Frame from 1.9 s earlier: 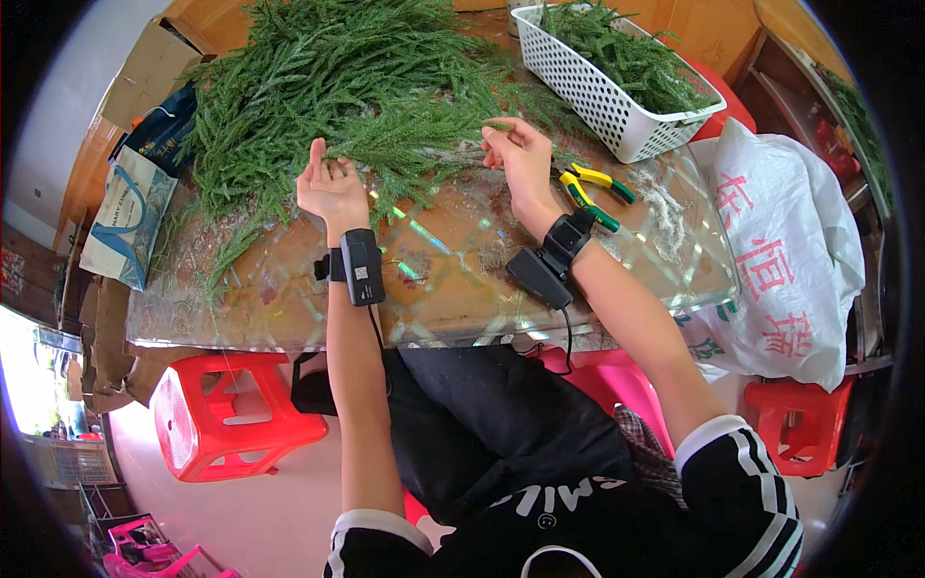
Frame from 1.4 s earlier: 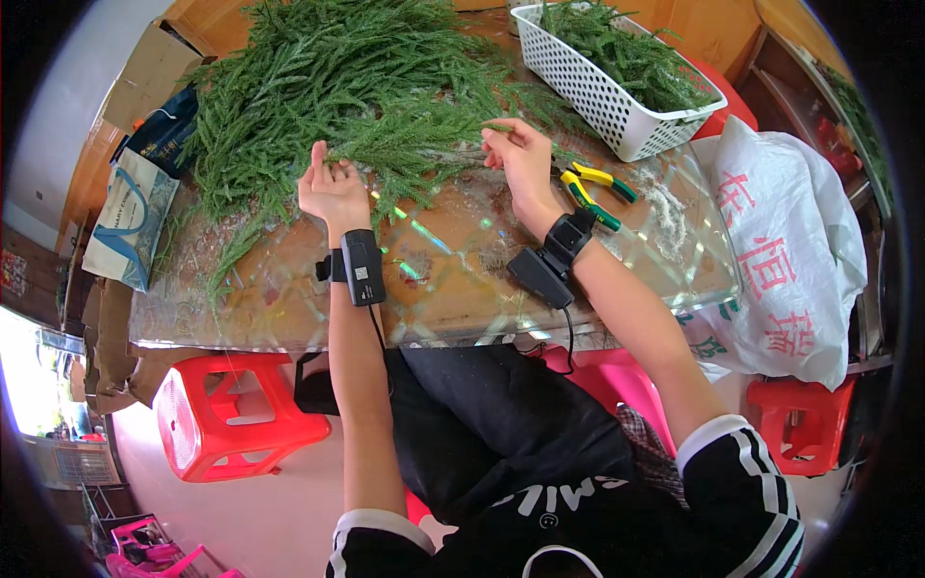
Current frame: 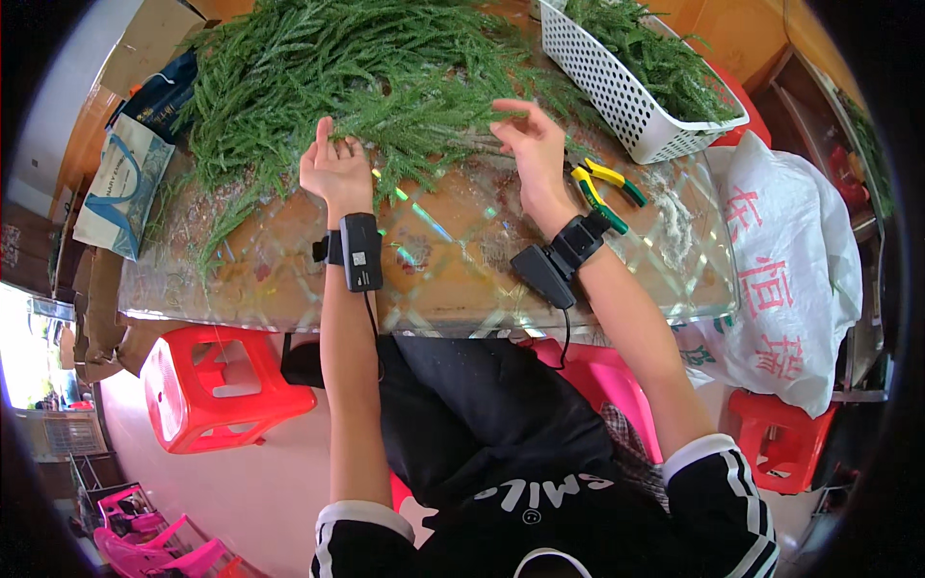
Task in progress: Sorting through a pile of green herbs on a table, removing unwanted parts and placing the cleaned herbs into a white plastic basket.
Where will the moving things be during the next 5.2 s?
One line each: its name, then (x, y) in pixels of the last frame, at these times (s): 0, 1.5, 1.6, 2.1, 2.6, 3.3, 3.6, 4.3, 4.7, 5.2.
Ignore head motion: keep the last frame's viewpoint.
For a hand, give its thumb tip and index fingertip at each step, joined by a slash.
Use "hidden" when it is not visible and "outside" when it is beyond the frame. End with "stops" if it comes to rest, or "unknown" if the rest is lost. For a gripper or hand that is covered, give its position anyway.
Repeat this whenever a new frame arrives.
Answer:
green needle-leaved sprig: (416, 117) (420, 106) (421, 106) (438, 101) (460, 99) (441, 100) (436, 103) (428, 108) (427, 144) (448, 164)
left hand: (313, 144)/(323, 119) (315, 138)/(324, 113) (315, 138)/(323, 112) (327, 120)/(349, 94) (359, 107)/(358, 89) (350, 110)/(282, 122) (342, 108)/(272, 123) (333, 103)/(344, 95) (339, 99)/(365, 95) (439, 119)/(447, 106)
right hand: (495, 126)/(496, 105) (495, 127)/(506, 103) (490, 126)/(500, 106) (505, 103)/(513, 106) (533, 100)/(537, 110) (512, 98)/(515, 105) (515, 102)/(515, 110) (505, 102)/(506, 100) (509, 111)/(498, 109) (483, 122)/(477, 115)

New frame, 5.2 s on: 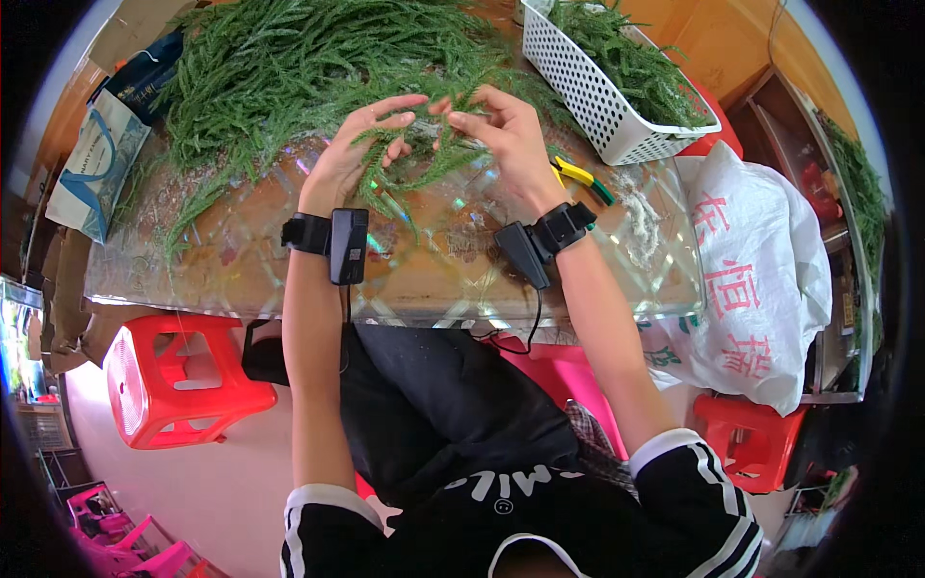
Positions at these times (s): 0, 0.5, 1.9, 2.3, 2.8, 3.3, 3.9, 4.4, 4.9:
green needle-leaved sprig: (419, 156) (434, 165) (440, 146) (431, 153) (438, 105) (442, 120) (448, 118) (455, 127) (441, 123)
left hand: (413, 111)/(422, 101) (431, 126)/(434, 101) (419, 144)/(437, 120) (418, 136)/(435, 113) (403, 115)/(399, 105) (418, 130)/(424, 118) (433, 129)/(436, 115) (441, 141)/(445, 135) (426, 129)/(431, 124)
right hand: (457, 115)/(451, 109) (445, 132)/(451, 117) (447, 123)/(454, 119) (441, 142)/(441, 132) (470, 113)/(480, 104) (451, 123)/(458, 111) (459, 110)/(471, 110) (464, 114)/(474, 106) (448, 126)/(458, 111)

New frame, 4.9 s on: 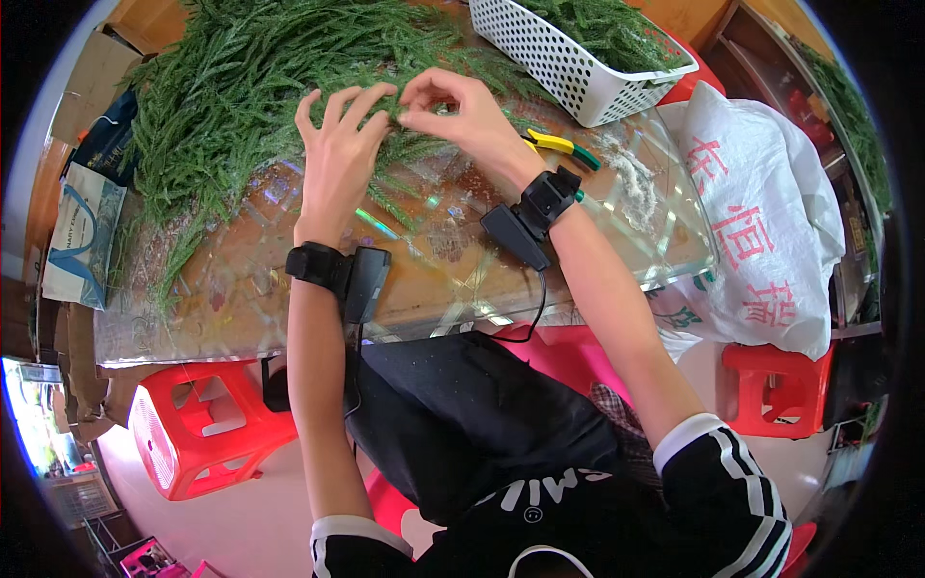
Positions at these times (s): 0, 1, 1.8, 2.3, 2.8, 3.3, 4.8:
right hand: (401, 122)/(410, 104) (405, 123)/(404, 92) (404, 122)/(399, 96) (400, 130)/(397, 104) (406, 121)/(397, 92) (406, 124)/(394, 95) (404, 123)/(406, 127)

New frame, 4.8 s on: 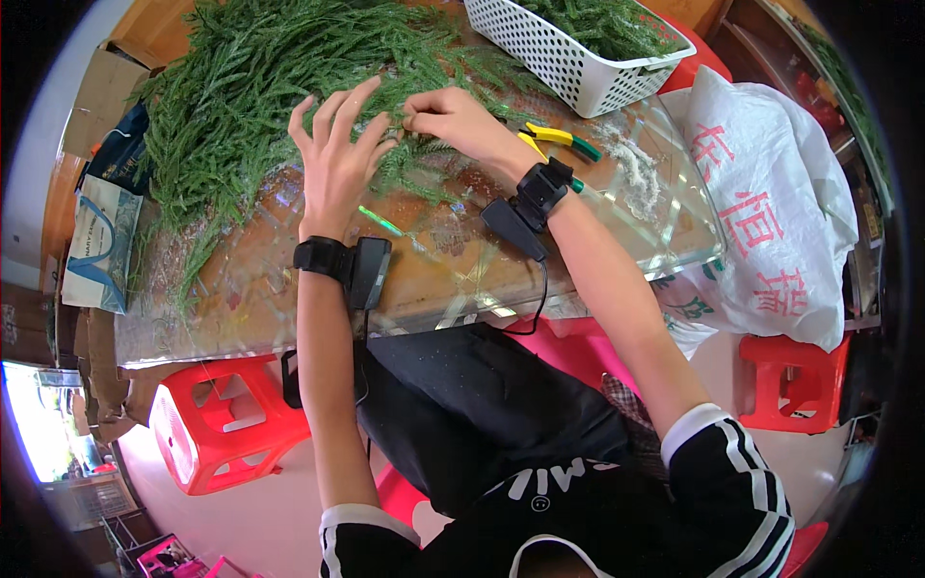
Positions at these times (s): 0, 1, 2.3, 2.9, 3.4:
green needle-leaved sprig: (403, 130) (397, 134) (384, 142) (376, 113) (367, 110)
left hand: (386, 140)/(383, 122) (368, 145)/(383, 121) (371, 115)/(374, 151) (300, 115)/(331, 122) (306, 111)/(306, 101)
right hand: (404, 125)/(406, 129) (412, 133)/(424, 141) (395, 140)/(392, 137) (408, 118)/(423, 115) (402, 119)/(414, 112)

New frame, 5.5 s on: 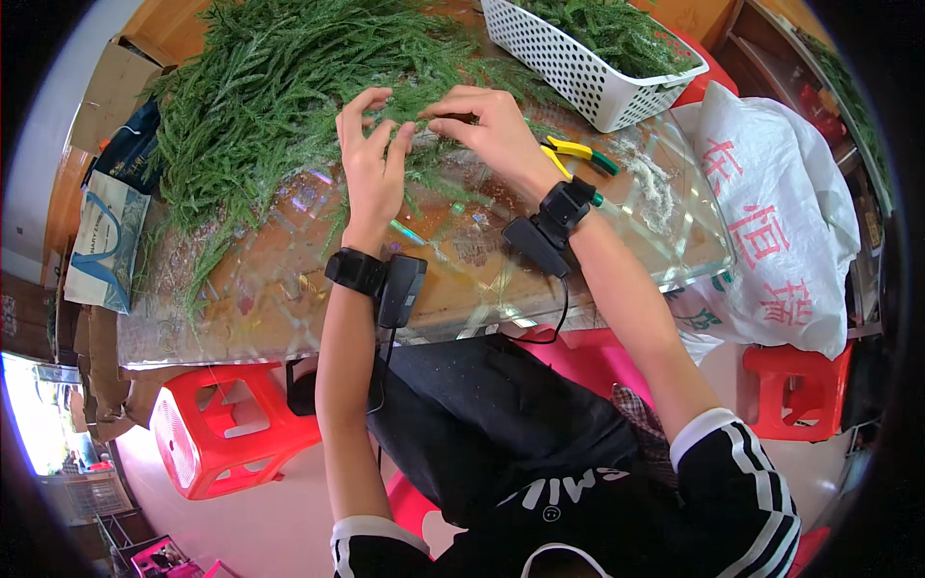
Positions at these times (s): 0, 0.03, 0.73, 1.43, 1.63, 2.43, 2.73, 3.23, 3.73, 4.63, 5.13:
green needle-leaved sprig: (412, 118) (413, 118) (441, 156) (458, 158) (453, 155) (445, 152) (425, 148) (416, 139) (445, 114) stops
left hand: (411, 125)/(402, 143) (413, 126)/(402, 142) (423, 126)/(418, 126) (430, 156)/(449, 129) (426, 161)/(443, 130) (437, 148)/(428, 141) (427, 131)/(412, 146) (409, 118)/(411, 131) (425, 132)/(404, 122) (409, 123)/(399, 114) (403, 118)/(391, 106)
right hand: (438, 125)/(429, 111) (439, 127)/(430, 115) (453, 115)/(440, 123) (466, 143)/(451, 136) (464, 146)/(453, 136) (462, 153)/(451, 137) (451, 152)/(447, 139) (444, 140)/(437, 129) (459, 128)/(462, 117) stops

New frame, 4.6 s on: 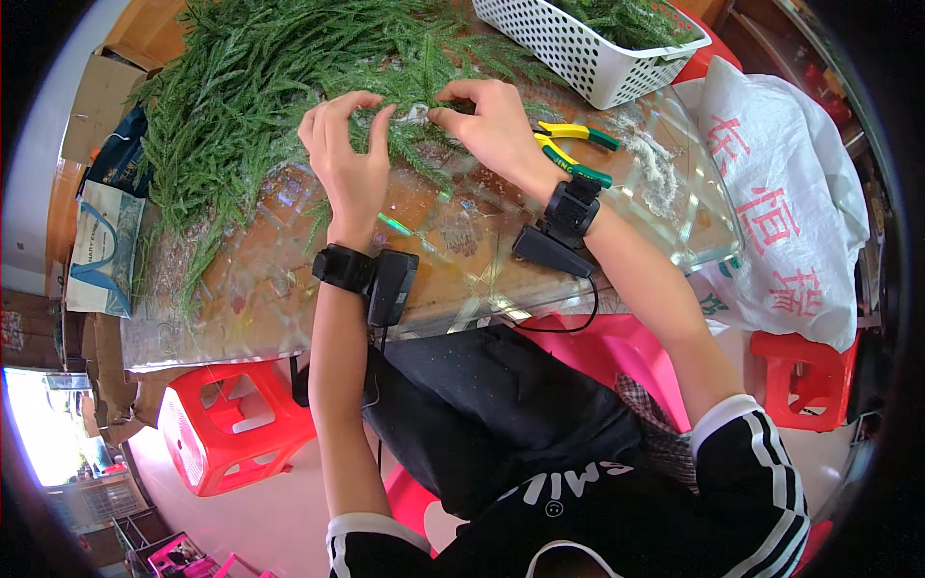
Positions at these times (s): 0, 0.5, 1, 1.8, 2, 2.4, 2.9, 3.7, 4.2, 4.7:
left hand: (385, 110)/(372, 101) (377, 105)/(361, 94) (362, 105)/(345, 94) (350, 103)/(358, 109) (352, 103)/(358, 108) (349, 105)/(354, 105) (343, 114)/(358, 111) (412, 123)/(395, 101) (407, 119)/(387, 112) (397, 125)/(387, 115)
right hand: (431, 112)/(438, 99) (436, 111)/(443, 98) (436, 110)/(442, 98) (441, 115)/(447, 103) (441, 116)/(446, 102) (438, 118)/(444, 105) (436, 119)/(443, 107) (430, 114)/(441, 94) (434, 109)/(421, 85) (431, 117)/(421, 95)

